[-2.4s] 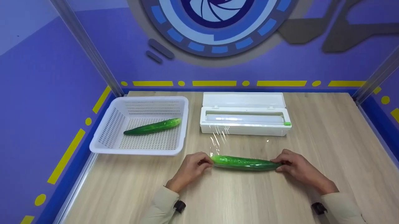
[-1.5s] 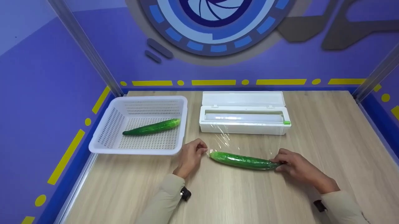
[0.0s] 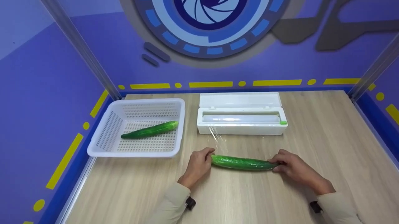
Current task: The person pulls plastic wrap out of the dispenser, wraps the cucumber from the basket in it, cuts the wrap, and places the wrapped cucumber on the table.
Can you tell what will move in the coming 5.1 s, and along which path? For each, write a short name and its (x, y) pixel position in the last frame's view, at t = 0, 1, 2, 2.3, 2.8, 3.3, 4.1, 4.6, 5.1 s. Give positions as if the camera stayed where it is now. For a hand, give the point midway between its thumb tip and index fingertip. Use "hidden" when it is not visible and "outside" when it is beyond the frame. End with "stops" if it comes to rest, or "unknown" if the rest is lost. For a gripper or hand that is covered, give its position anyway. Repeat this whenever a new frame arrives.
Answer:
green cucumber: (244, 164) (243, 161) (243, 158) (244, 155) (245, 154) (244, 153) (245, 150) (245, 151) (244, 153)
right hand: (272, 169) (275, 166) (273, 164) (276, 162) (275, 162) (275, 161) (275, 152) (275, 157) (273, 161)

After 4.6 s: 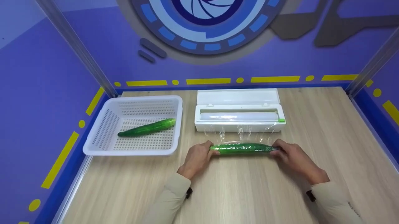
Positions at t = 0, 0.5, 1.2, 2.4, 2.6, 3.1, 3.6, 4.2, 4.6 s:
right hand: (273, 154) (271, 158) (271, 157) (278, 118) (277, 120) stops

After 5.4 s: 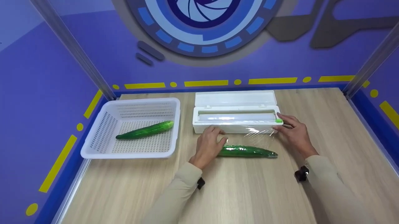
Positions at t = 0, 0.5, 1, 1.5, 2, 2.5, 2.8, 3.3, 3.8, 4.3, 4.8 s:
left hand: (228, 138) (250, 123) (264, 116) (273, 120) (278, 121) (277, 122) stops

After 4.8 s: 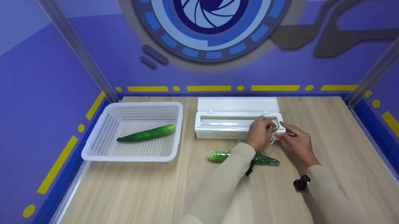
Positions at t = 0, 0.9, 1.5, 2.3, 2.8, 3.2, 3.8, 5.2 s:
small green slide cutter: (276, 129) (275, 128) (274, 128) (272, 128) (271, 129) (265, 129) (261, 128) (220, 127)
left hand: (276, 130) (275, 130) (274, 130) (273, 131) (272, 130) (267, 130) (262, 130) (224, 128)

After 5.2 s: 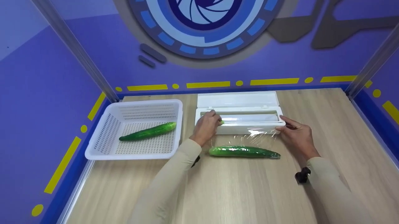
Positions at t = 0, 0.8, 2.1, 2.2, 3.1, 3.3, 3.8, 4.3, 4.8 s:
small green slide cutter: (220, 123) (205, 123) (199, 122) (200, 122) hidden hidden hidden hidden hidden
left hand: (224, 123) (208, 124) (200, 123) (201, 123) (210, 126) (210, 126) (207, 128) (207, 130) (210, 133)
right hand: (280, 124) (280, 124) (279, 123) (280, 123) (280, 123) (279, 123) (281, 128) (280, 128) (281, 133)

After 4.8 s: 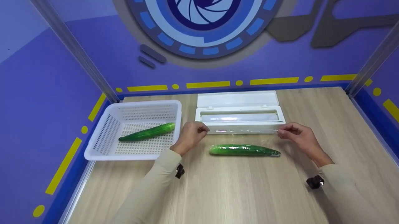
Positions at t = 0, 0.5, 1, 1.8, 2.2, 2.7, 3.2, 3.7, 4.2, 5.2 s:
clear plastic wrap sheet: (243, 139) (245, 141) (246, 146) (247, 149) (247, 151) (247, 153) (246, 152) (246, 151) stops
left hand: (210, 133) (210, 138) (211, 146) (213, 158) (214, 160) (214, 160) (213, 157) (217, 152) stops
right hand: (281, 133) (286, 137) (289, 144) (289, 155) (288, 158) (287, 161) (284, 162) (282, 161) (280, 155) (276, 154)

